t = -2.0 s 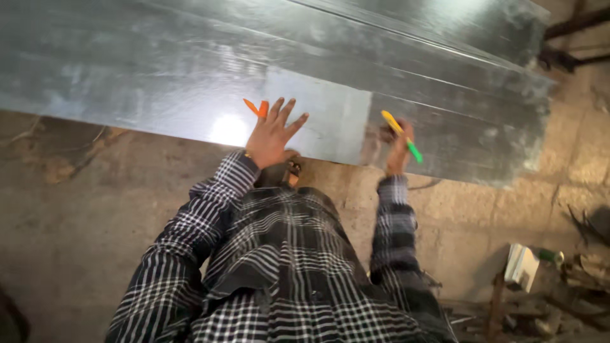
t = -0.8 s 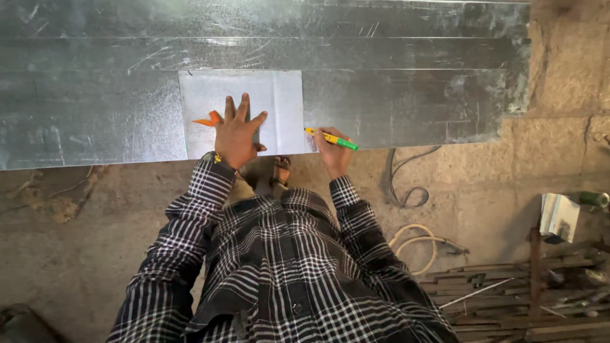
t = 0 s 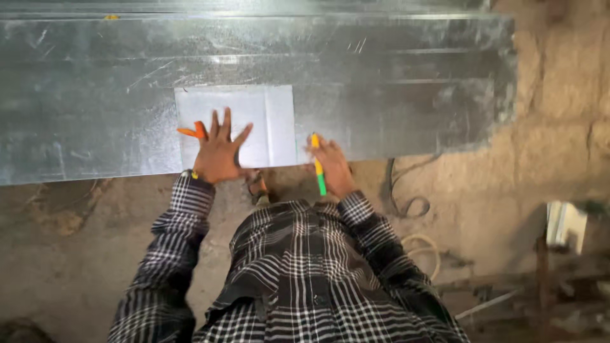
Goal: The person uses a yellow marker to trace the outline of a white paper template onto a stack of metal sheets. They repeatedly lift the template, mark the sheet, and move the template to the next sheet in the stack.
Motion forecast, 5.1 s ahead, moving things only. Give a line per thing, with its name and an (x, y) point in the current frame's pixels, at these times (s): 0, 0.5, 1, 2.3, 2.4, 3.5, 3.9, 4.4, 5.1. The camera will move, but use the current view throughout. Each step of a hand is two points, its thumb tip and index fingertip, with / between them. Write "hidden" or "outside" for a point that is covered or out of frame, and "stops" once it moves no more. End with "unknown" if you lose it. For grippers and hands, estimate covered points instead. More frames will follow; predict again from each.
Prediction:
yellow marker with green cap: (318, 164) (354, 156) (324, 165) (322, 154) (323, 155) (343, 110) (341, 119) (340, 147) (338, 146)
white rectangular template: (236, 127) (179, 158) (258, 139) (250, 116) (252, 117) (260, 126) stops
small orange tool: (193, 131) (136, 166) (188, 170) (156, 135) (158, 135) (231, 132) stops
left hand: (254, 173)/(249, 126) (176, 184)/(187, 162) (229, 175)/(236, 145) (211, 168)/(192, 127) (211, 168)/(194, 127) (280, 160)/(281, 126) stops
right hand: (307, 167)/(309, 148) (337, 150)/(338, 137) (312, 173)/(316, 157) (309, 157)/(314, 147) (310, 157)/(316, 146) (329, 101)/(329, 103) (328, 113)/(330, 114) (326, 139)/(330, 139) (324, 140)/(327, 140)

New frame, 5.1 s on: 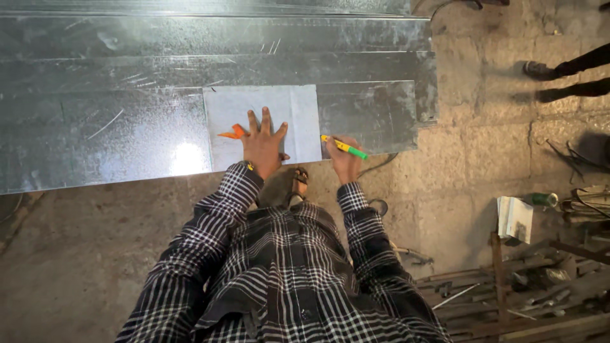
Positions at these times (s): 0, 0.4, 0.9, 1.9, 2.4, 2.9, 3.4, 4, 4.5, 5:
yellow marker with green cap: (344, 147) (373, 154) (426, 160) (403, 152) (401, 151) (399, 152) (397, 151) (417, 128) (397, 88) (410, 117)
white rectangular template: (263, 127) (269, 125) (313, 136) (349, 121) (347, 119) (343, 118) (341, 118) (338, 114) (333, 110) (335, 108)
small orange tool: (234, 132) (234, 131) (278, 141) (261, 136) (258, 132) (256, 133) (255, 133) (259, 132) (300, 117) (304, 114)
left hand: (287, 160)/(285, 125) (268, 158)/(285, 125) (307, 162)/(322, 141) (306, 165)/(297, 122) (305, 165)/(295, 123) (302, 166)/(289, 123) (300, 167)/(288, 123) (309, 162)/(301, 120) (345, 142)/(349, 109) (348, 140)/(351, 107)
right hand: (330, 141)/(333, 141) (364, 144)/(367, 133) (412, 149)/(413, 137) (391, 160)/(397, 144) (387, 157)/(395, 143) (387, 157)/(394, 143) (385, 158)/(393, 144) (412, 121)/(405, 112) (385, 81)/(383, 83) (399, 110)/(397, 111)

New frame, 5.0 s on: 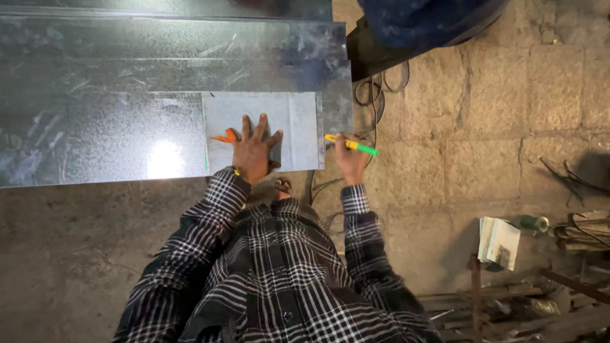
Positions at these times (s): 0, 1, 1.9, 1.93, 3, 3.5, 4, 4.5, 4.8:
yellow marker with green cap: (351, 145) (393, 177) (58, 275) (40, 278) outside outside hidden hidden hidden
white rectangular template: (261, 132) (248, 152) outside outside outside stops
small orange tool: (226, 137) (221, 150) hidden hidden outside outside hidden hidden hidden
long galvanized metal strip: (152, 136) (152, 136) (152, 136) (152, 136) outside outside outside outside outside
left hand: (277, 167)/(281, 132) (256, 169)/(272, 143) outside outside outside outside outside unknown
right hand: (339, 136)/(339, 136) (386, 163)/(387, 157) (30, 277)/(22, 268) (12, 280)/(3, 271) outside outside outside outside/(24, 148) outside/(32, 152)

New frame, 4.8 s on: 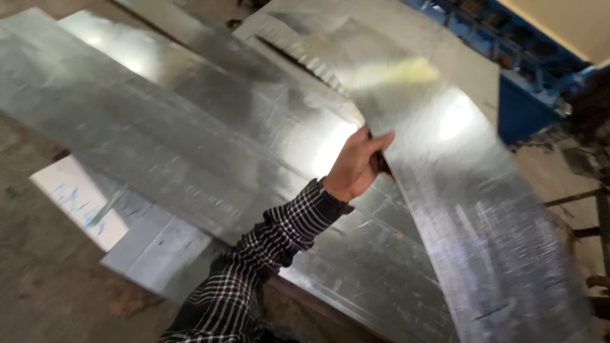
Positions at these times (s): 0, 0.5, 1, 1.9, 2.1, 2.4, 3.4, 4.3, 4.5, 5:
yellow marker with green cap: hidden hidden (413, 199) outside outside outside outside outside outside outside
long galvanized metal strip: (467, 195) (366, 187) (376, 169) (390, 238) (390, 238) (364, 317) outside (329, 225) (313, 208) (304, 190)
left hand: (386, 134)/(393, 126) (342, 141)/(346, 141) (264, 187)/(262, 163) outside outside outside outside (232, 342)/outside outside outside
right hand: (432, 277)/(434, 284) (417, 279)/(416, 291) (410, 208)/(412, 220) outside outside outside outside outside outside outside

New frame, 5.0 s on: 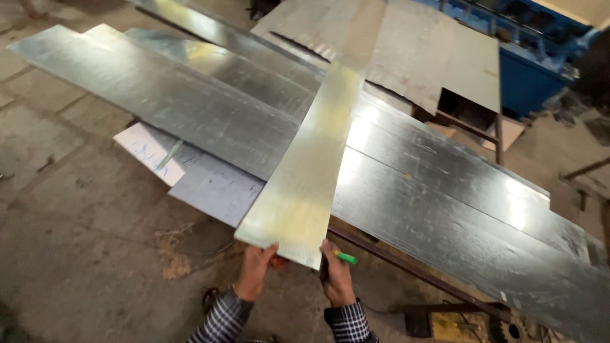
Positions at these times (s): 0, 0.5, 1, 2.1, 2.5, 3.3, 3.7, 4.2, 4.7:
yellow marker with green cap: (344, 256) (370, 258) (348, 200) (345, 181) (335, 195) (278, 186) (270, 225) (269, 254) (299, 207)
small orange tool: (276, 260) (225, 170) (145, 143) (64, 158) (77, 174) (84, 153) (119, 160) hidden hidden
long galvanized metal strip: (329, 124) (319, 94) (275, 86) (235, 79) (234, 69) (225, 72) (235, 82) (258, 88) (258, 88)
long galvanized metal strip: (348, 189) (348, 189) (348, 189) (345, 190) (331, 185) (303, 199) (310, 213) (306, 229) (283, 167)
left hand: (275, 243)/(279, 249) (222, 150)/(232, 163) (141, 117)/(147, 121) (68, 148)/(62, 141) (73, 148)/(73, 158) (83, 124)/(88, 128) (116, 130)/(124, 131) (49, 126)/(40, 115) outside
right hand: (325, 243)/(320, 247) (362, 245)/(357, 255) (339, 198)/(350, 193) (337, 179)/(346, 176) (328, 187)/(336, 183) (267, 189)/(281, 168) (268, 221)/(266, 213) (267, 245)/(257, 227) (300, 197)/(292, 179)

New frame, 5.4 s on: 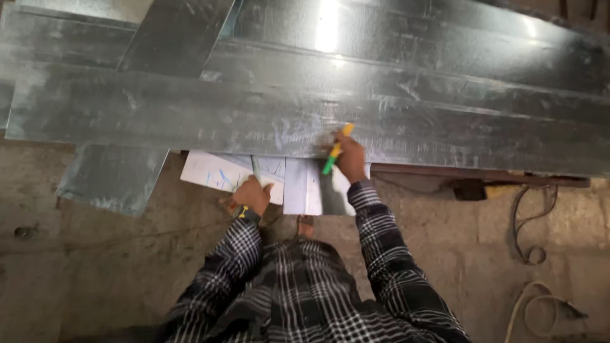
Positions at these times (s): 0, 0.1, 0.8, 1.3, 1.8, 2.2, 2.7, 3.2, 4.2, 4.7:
yellow marker with green cap: (337, 149) (361, 161) (389, 234) (422, 228) (420, 280) (368, 242) (289, 189) stops
white rectangular template: (322, 187) (322, 187) (315, 214) (374, 184) (368, 226) (308, 176) (218, 142) (242, 147) (241, 144) (236, 148)
small orange tool: hidden hidden hidden hidden (90, 177) (101, 201) hidden hidden hidden hidden
long galvanized metal strip: (319, 122) (300, 130) (300, 130) (300, 130) (327, 154) (375, 161) (352, 163) stops
left hand: (271, 184)/(253, 185) (273, 180)/(257, 180) (252, 233)/(253, 240) outside (75, 152)/(74, 159) (93, 172)/(97, 172) (140, 174)/(126, 163) (185, 187)/(174, 181) (179, 180)/(173, 174) (180, 183)/(171, 172)
right hand: (327, 145)/(332, 132) (350, 154)/(359, 148) (365, 232)/(368, 226) (403, 225)/(409, 216) (407, 276)/(413, 263) (344, 242)/(344, 225) (271, 190)/(289, 178) (275, 193)/(282, 165) (278, 187)/(278, 170) (278, 188)/(283, 181)

